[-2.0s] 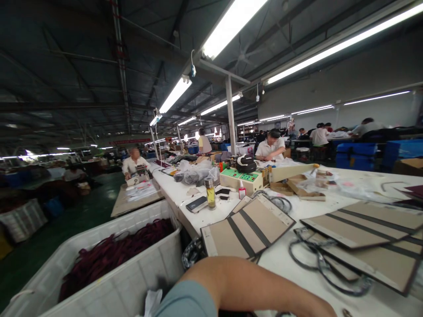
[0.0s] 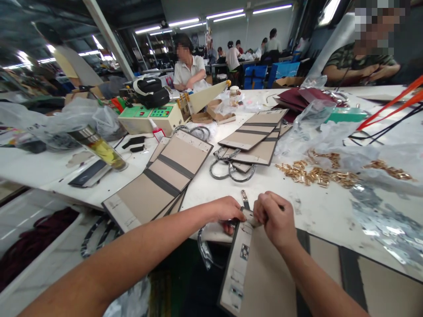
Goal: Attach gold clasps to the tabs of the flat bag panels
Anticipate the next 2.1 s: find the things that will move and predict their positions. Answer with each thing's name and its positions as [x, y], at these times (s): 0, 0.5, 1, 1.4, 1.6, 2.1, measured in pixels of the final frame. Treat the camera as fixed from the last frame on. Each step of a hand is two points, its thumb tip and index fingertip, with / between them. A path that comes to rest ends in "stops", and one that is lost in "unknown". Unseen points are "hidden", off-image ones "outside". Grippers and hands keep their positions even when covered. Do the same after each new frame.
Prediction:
small metal hand tool: [264, 214] [259, 214] [246, 210] [254, 221] [247, 222] [256, 222]
right hand: [269, 191]/[272, 215] [254, 191]/[260, 213] [233, 199]/[244, 220] [257, 199]/[263, 224] [250, 200]/[256, 223] [261, 198]/[267, 222]

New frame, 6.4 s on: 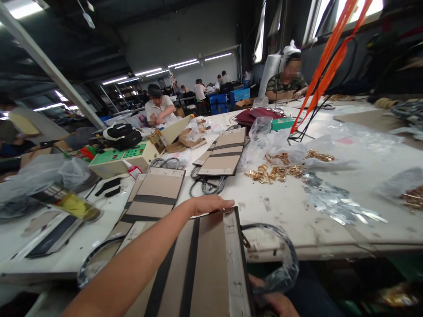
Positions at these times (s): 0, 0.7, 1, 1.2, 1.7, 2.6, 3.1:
beige bag panel with black stripes: [185, 269] [184, 276] [189, 275] [189, 276] [187, 274] [182, 273] [183, 273]
small metal hand tool: hidden hidden hidden hidden [264, 254] [264, 260] [266, 264]
left hand: [237, 205]/[225, 218] [246, 223]/[249, 208] [252, 232]/[252, 213] [252, 231]/[250, 215] [244, 232]/[246, 232] [240, 258]/[242, 238] [240, 258]/[243, 237]
right hand: [239, 294]/[239, 289] [255, 311]/[253, 305] unknown

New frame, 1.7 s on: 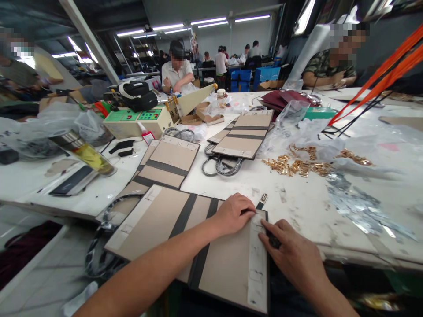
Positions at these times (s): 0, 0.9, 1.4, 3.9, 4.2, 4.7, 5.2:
small metal hand tool: [273, 240] [272, 245] [273, 249] [311, 215] [269, 219] [264, 221] [265, 220]
small silver backing plate: hidden hidden hidden [287, 214] [252, 221] stops
left hand: [255, 215]/[257, 215] [249, 238]/[253, 221] [248, 238]/[254, 220] [248, 240]/[252, 218] stops
right hand: [264, 234]/[262, 222] [263, 239]/[261, 226] [263, 240]/[262, 224] [292, 215]/[294, 216] [257, 223]/[255, 227] [256, 224]/[255, 226] unknown

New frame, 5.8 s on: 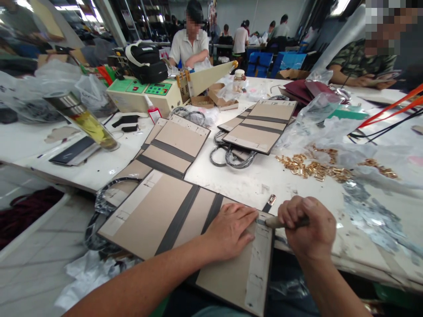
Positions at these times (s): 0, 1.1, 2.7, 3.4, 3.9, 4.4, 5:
beige bag panel with black stripes: [194, 229] [189, 231] [193, 229] [192, 218] [191, 220] [191, 222] [195, 226]
small metal hand tool: [286, 222] [270, 205] [292, 246] [337, 186] [373, 194] [359, 196] [276, 233]
left hand: [254, 239]/[261, 215] [254, 241]/[259, 218] [246, 301]/[265, 255] [242, 250]/[259, 246] unknown
right hand: [306, 201]/[308, 223] [246, 193]/[261, 218] [301, 216]/[300, 240] [325, 187]/[320, 185] [359, 193]/[355, 193] [349, 194]/[349, 198] [264, 242]/[264, 246]

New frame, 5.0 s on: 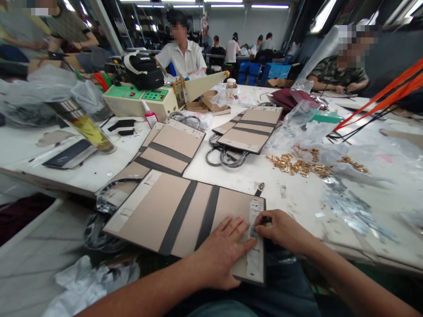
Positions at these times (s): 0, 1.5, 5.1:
small metal hand tool: [266, 220] [275, 225] hidden
right hand: [256, 229]/[256, 233] [294, 207]/[294, 224] unknown

